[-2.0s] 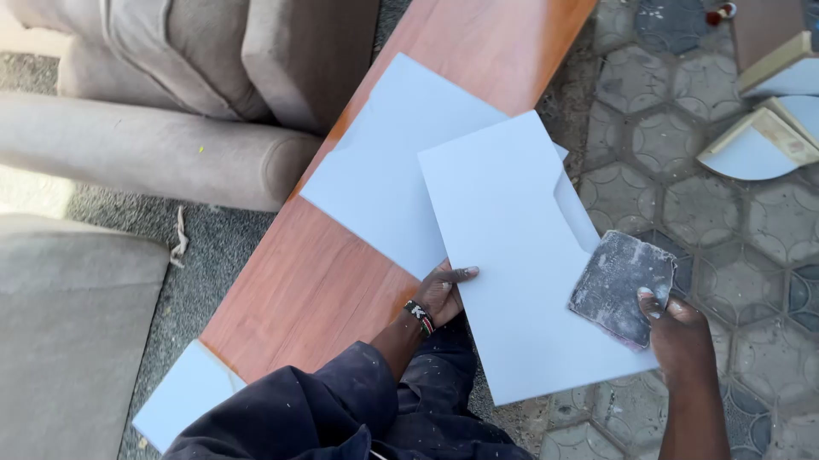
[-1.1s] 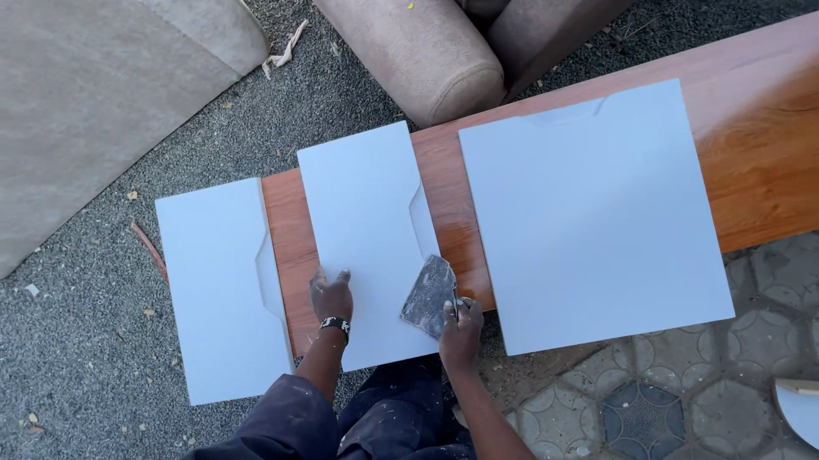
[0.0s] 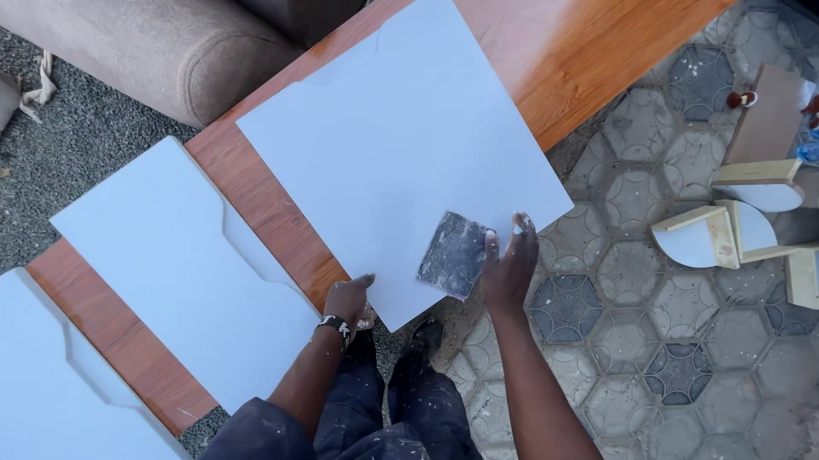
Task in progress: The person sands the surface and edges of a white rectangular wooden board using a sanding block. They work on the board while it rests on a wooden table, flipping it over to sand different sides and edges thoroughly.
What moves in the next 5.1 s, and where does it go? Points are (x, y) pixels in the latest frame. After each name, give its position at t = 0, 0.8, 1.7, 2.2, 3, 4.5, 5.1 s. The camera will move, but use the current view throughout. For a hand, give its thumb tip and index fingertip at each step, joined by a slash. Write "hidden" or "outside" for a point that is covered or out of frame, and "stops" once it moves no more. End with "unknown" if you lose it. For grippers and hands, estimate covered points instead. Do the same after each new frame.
large white square board: (403, 153) (405, 151) (377, 132) (371, 133) (382, 134) stops
dark folded sandpaper: (454, 256) (458, 204) (478, 118) (434, 85) (449, 143) (531, 117) (519, 95)
left hand: (361, 295)/(372, 271) (331, 257)/(339, 267) (272, 168)/(250, 163) (301, 149)/(253, 130) (430, 129)/(426, 136) (470, 90)/(471, 116) (472, 90)/(463, 113)
right hand: (491, 232)/(517, 213) (430, 207)/(434, 178) (461, 114)/(477, 85) (416, 83)/(436, 48) (463, 122)/(477, 100) (512, 109)/(528, 110) (497, 83)/(515, 88)

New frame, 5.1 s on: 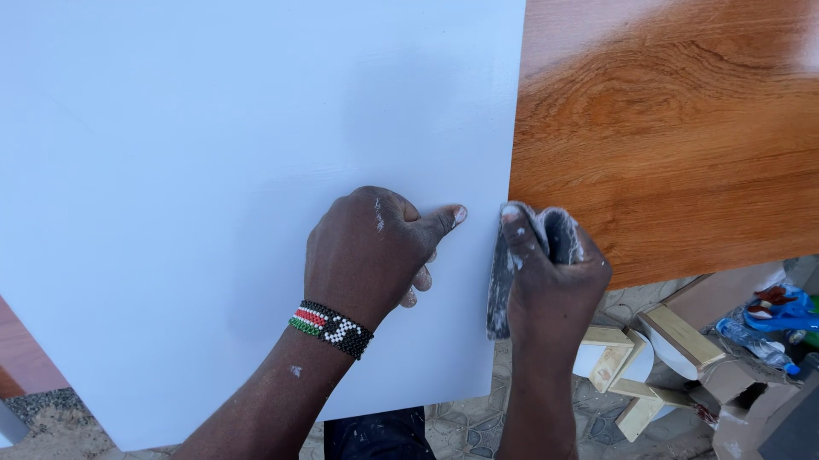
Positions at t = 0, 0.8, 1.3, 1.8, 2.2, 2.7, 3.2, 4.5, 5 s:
large white square board: (250, 166) (250, 166) (250, 166) (250, 166) (250, 166) (225, 236) (238, 240) (220, 215) (224, 222)
dark folded sandpaper: (527, 262) (402, 282) outside (132, 105) (159, 54) (333, 55) (297, 51) outside outside
left hand: (459, 210)/(411, 261) (137, 160)/(192, 175) outside outside outside outside outside outside outside
right hand: (510, 209)/(529, 246) (382, 326)/(401, 253) outside (88, 138)/(52, 61) (94, 81)/(70, 1) (273, 72)/outside (255, 74)/outside outside outside

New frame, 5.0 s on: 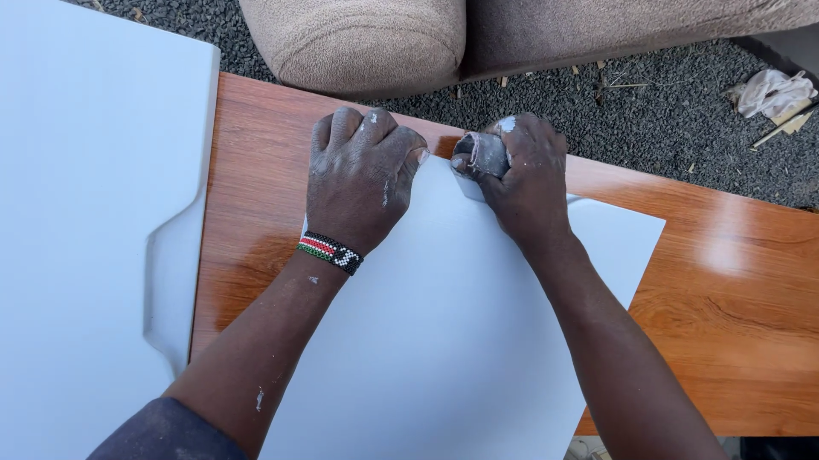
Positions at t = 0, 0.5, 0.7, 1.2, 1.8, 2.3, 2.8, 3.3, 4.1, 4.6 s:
dark folded sandpaper: (484, 156) (486, 177) (478, 163) (509, 174) (563, 180) (477, 148) (557, 182) (545, 182) (412, 233) (341, 300)
left hand: (417, 149)/(414, 144) (424, 159)/(414, 145) (427, 165)/(418, 145) (430, 156)/(414, 152) (412, 151)/(416, 150) (417, 149)/(413, 157) (415, 149)/(410, 158) (421, 153)/(414, 156) (275, 162)/(290, 149) (225, 206)/(270, 184)
right hand: (455, 162)/(483, 138) (471, 175)/(483, 168) (457, 165)/(484, 153) (484, 187)/(507, 164) (559, 189)/(570, 188) (467, 175)/(486, 153) (544, 202)/(555, 183) (518, 197)/(546, 188) (367, 258)/(380, 221) (325, 319)/(305, 285)

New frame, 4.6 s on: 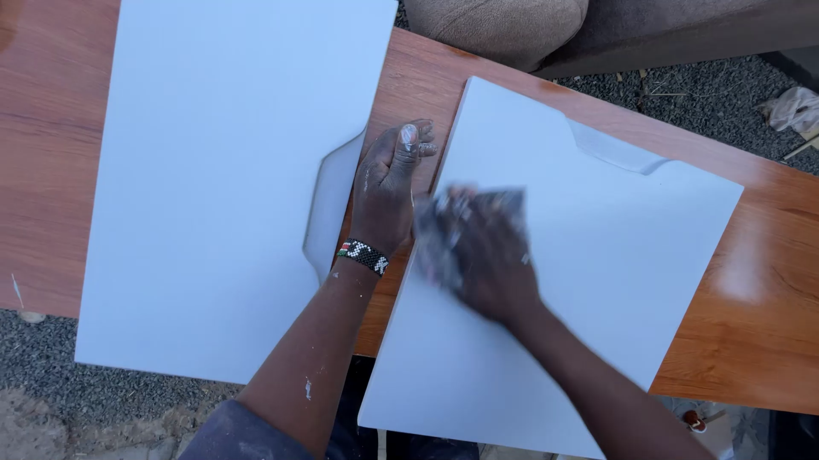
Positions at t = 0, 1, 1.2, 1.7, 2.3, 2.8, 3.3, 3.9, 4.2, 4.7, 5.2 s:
large white square board: (550, 281) (552, 291) (550, 285) (536, 286) (546, 296) outside outside outside outside outside outside
dark folded sandpaper: (470, 233) (763, 222) (733, 260) (786, 262) (718, 258) outside outside hidden outside hidden hidden
left hand: (411, 128)/(428, 122) (493, 145)/(464, 104) (500, 129)/(464, 88) (484, 130)/(438, 126) (486, 103)/(458, 105) unknown
right hand: (450, 251)/(441, 216) (758, 223)/(763, 218) (740, 259)/(717, 259) outside/(797, 257) (747, 280)/(710, 281) outside outside unknown

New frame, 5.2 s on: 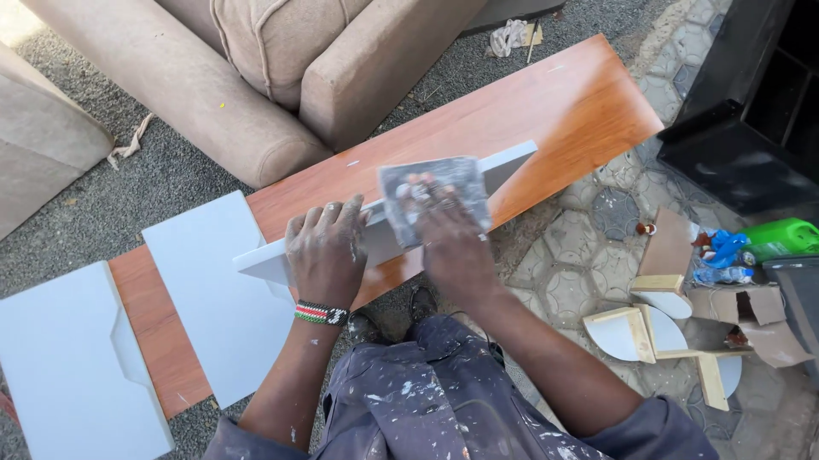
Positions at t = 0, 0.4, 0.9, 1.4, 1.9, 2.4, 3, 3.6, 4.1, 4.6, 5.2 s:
large white square board: (381, 230) (382, 248) (400, 229) (400, 235) (406, 232) (410, 230) (406, 244) (403, 245) (406, 249) (406, 250) (408, 244)
dark folded sandpaper: (434, 198) (417, 208) (433, 184) (415, 187) (414, 194) (395, 201) (357, 216) (377, 208) (353, 212) (389, 201) (380, 190)
left hand: (364, 212)/(356, 199) (359, 219)/(355, 219) (333, 206)/(322, 224) (324, 209)/(322, 227) (326, 209)/(325, 229) (326, 205)/(329, 231) (325, 206)/(330, 233) (324, 210)/(326, 238) (326, 213)/(325, 241) (326, 211)/(329, 232) (320, 220)/(328, 241)
right hand: (430, 229)/(399, 208) (406, 242)/(386, 226) (434, 196)/(439, 178) (414, 177)/(424, 181) (415, 186)/(421, 183) (382, 186)/(403, 189) (356, 199)/(362, 205) (372, 194)/(380, 193) (364, 201)/(366, 198) (400, 199)/(394, 192) (376, 197)/(392, 183)

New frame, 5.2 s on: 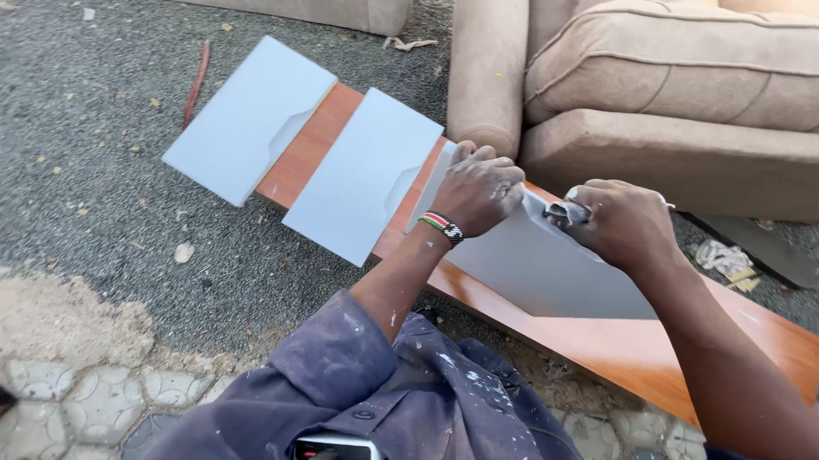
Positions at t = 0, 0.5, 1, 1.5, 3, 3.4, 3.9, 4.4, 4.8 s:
large white square board: (544, 262) (541, 273) (542, 269) (534, 278) (524, 295) (536, 295) (535, 295) (531, 293) (542, 298)
dark folded sandpaper: (569, 212) (561, 211) (575, 189) (623, 278) (589, 290) (598, 271) (592, 268) (597, 267) (599, 265)
left hand: (515, 182)/(501, 199) (532, 202)/(521, 193) (539, 196)/(525, 197) (510, 250)/(493, 235) (488, 303)/(487, 299) (537, 302)/(536, 299) (542, 294)/(539, 295) (565, 241)/(537, 265) (561, 284)/(581, 277)
right hand: (562, 213)/(581, 218) (559, 202)/(560, 209) (560, 202)/(579, 181) (637, 223)/(608, 241) (594, 305)/(605, 306) (601, 271)/(603, 290) (607, 271)/(607, 285) (612, 268)/(608, 289) (612, 267)/(611, 287)

